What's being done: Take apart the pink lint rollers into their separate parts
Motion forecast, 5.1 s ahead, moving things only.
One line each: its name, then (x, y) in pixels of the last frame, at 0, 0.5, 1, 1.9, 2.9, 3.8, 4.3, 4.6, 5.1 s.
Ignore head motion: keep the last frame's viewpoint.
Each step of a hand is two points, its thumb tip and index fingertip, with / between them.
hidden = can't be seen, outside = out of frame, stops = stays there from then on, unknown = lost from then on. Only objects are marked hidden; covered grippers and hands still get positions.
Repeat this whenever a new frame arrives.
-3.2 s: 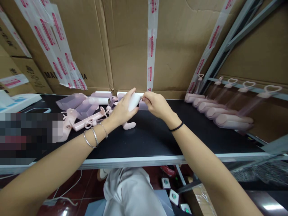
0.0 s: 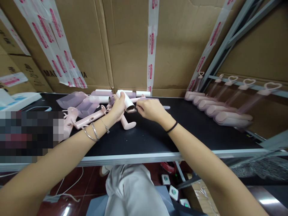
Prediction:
white lint roll: (126, 101) (137, 106) (141, 105) stops
pink roller frame: (125, 122) (125, 121) (131, 101) (133, 105) (137, 110) (141, 111) (136, 112) (132, 120) (132, 120)
pink lint roller with heart handle: (233, 119) (233, 119) (233, 119) (233, 119) (233, 119) (233, 119) (233, 119) (233, 119) (225, 115)
round pink end cap: (131, 110) (157, 123) stops
left hand: (123, 92)/(123, 92) (123, 117)/(118, 115) (125, 104)/(128, 102) (127, 106)/(127, 106) (130, 109)/(128, 105) (132, 107)/(130, 105) (126, 102)/(124, 98) (129, 101)/(127, 97) (133, 104)/(132, 100)
right hand: (138, 107)/(138, 107) (140, 106)/(141, 106) (139, 97)/(139, 100) (137, 109)/(137, 111) (139, 114)/(139, 116) (139, 112)/(139, 114) (161, 99)/(156, 100) (242, 80)/(240, 76) (228, 91)/(233, 92)

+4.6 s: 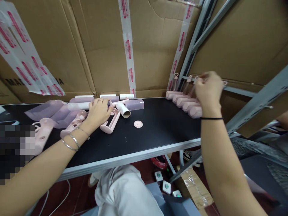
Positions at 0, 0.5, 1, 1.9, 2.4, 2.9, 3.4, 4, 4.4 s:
pink roller frame: (111, 121) (111, 121) (111, 121) (111, 121) (111, 121) (112, 115) (114, 114) (117, 113) (120, 113)
pink lint roller with heart handle: (196, 112) (192, 111) (115, 101) (122, 106) (110, 111) (99, 94) (117, 109) (134, 111) (129, 106)
white lint roll: hidden hidden (115, 106) (123, 109) (115, 102) (103, 86) (123, 103) (140, 109) (136, 105)
translucent purple roller cover: hidden hidden (103, 110) (92, 106) stops
small clear-handled screwdriver: hidden hidden (130, 110) (135, 121) (137, 120) (145, 124) (142, 117) (155, 116) (149, 114)
left hand: (111, 106)/(109, 102) (115, 109)/(114, 105) (118, 107)/(113, 94) (127, 125)/(125, 97) (118, 105)/(116, 106) (106, 95)/(106, 99) (122, 108)/(120, 113) (116, 114)/(113, 119) (111, 104)/(112, 112)
right hand: (200, 81)/(199, 78) (193, 90)/(197, 90) (129, 84)/(130, 80) (133, 88)/(131, 96) (127, 101)/(127, 102) (122, 122)/(121, 123) (124, 105)/(124, 105) (137, 113)/(137, 108) (132, 110)/(131, 101)

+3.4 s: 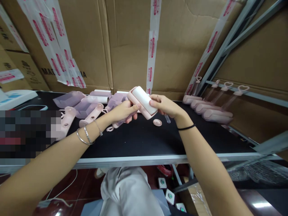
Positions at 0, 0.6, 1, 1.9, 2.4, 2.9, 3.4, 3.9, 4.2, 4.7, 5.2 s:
pink roller frame: (135, 111) (138, 110) (144, 110) stops
pink lint roller with heart handle: (139, 106) (154, 111) (150, 105) (137, 117) (138, 117) (137, 117) (139, 115) (139, 119) (133, 126) stops
white lint roll: (144, 100) (159, 109) (156, 104) (143, 113) (143, 114) (143, 113) (144, 111) (147, 100) (140, 101) (138, 100) (138, 102)
small clear-handled screwdriver: (167, 118) (177, 119) (171, 116) hidden hidden hidden hidden (153, 117) (157, 119) (148, 97) (147, 98)
left hand: (144, 106)/(139, 111) (132, 111)/(129, 115) (129, 101)/(128, 108) (139, 104)/(140, 102) (139, 103)/(139, 102) (139, 102)/(139, 101) (137, 101)/(138, 100) (144, 108)/(137, 90) (140, 110)/(137, 98) (137, 107)/(138, 90) (137, 109)/(138, 93)
right hand: (146, 103)/(144, 103) (156, 113)/(155, 108) (150, 109)/(149, 100) (137, 118)/(135, 108) (139, 118)/(134, 107) (138, 117)/(133, 106) (140, 116)/(135, 104) (141, 98)/(142, 92) (138, 102)/(140, 97) (148, 96)/(151, 103) (149, 98)/(149, 104)

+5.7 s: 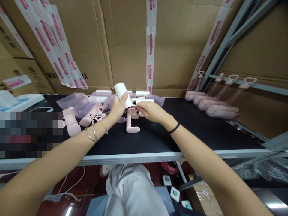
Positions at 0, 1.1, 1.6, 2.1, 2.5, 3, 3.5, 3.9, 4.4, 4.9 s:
pink lint roller with heart handle: (130, 122) (133, 123) (134, 123) (135, 122) (135, 122) (135, 122) (129, 130) (147, 112) (150, 113) (150, 113)
white lint roll: (123, 95) (160, 111) (164, 111) (167, 111) (167, 111) (167, 111) (143, 125) hidden hidden hidden
pink lint roller with heart handle: (222, 112) (222, 112) (222, 112) (222, 112) (218, 110) (172, 108) (152, 105) (171, 96) (171, 95) (154, 98)
left hand: (128, 91)/(127, 96) (129, 125)/(127, 123) (127, 123)/(127, 122) (129, 106)/(129, 104) (135, 110)/(133, 111) (136, 108)/(135, 108) (149, 126)/(149, 125) (150, 110)/(154, 107) (148, 88)/(147, 84) (152, 104)/(147, 91)
right hand: (138, 107)/(137, 111) (156, 108)/(161, 110) (143, 107)/(146, 113) (193, 82)/(190, 80) (223, 101)/(232, 98) (172, 99)/(177, 99) (153, 96)/(157, 96) (176, 87)/(183, 89) (177, 87)/(184, 89) (164, 82)/(166, 89)

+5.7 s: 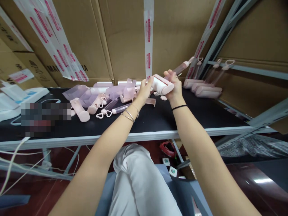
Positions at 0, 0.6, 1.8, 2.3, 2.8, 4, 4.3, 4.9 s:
pink lint roller with heart handle: (150, 102) (150, 102) (157, 99) (164, 110) stops
pink lint roller with heart handle: (164, 84) (140, 80) (170, 67) (172, 65) hidden (165, 64) (141, 84) (142, 101)
white lint roll: (159, 86) (139, 82) (176, 67) (179, 66) hidden (172, 65) (146, 82) (148, 99)
left hand: (150, 77)/(153, 79) (134, 74)/(130, 74) (151, 99)/(154, 100) (135, 104)/(134, 107) (136, 77)/(141, 77) (137, 65)/(138, 61) (136, 66)/(140, 62) (151, 79)/(153, 76)
right hand: (173, 71)/(167, 73) (145, 86)/(148, 80) (165, 74)/(169, 76) (169, 71)/(171, 76) unknown

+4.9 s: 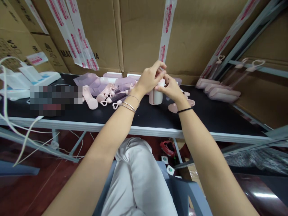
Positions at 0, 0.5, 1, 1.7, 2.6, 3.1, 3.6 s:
white lint roll: (158, 94) (156, 95) (155, 97) (157, 91) (161, 78) (158, 76) (159, 77)
left hand: (165, 72)/(167, 69) (167, 74)/(169, 71) (164, 78)/(170, 73) (162, 80)/(168, 72) (160, 86)/(163, 71) (158, 83)/(160, 71) (157, 83)/(160, 73)
right hand: (152, 89)/(156, 79) (152, 91)/(158, 81) (151, 95)/(153, 87) (153, 96)/(154, 85) (171, 70)/(166, 75) (167, 76)/(167, 81) (167, 76)/(167, 81)

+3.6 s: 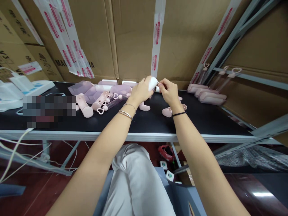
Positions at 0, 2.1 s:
white lint roll: (152, 84) (140, 83)
left hand: (151, 90)/(153, 81) (144, 75)/(141, 80)
right hand: (159, 84)/(160, 88) (153, 93)/(151, 96)

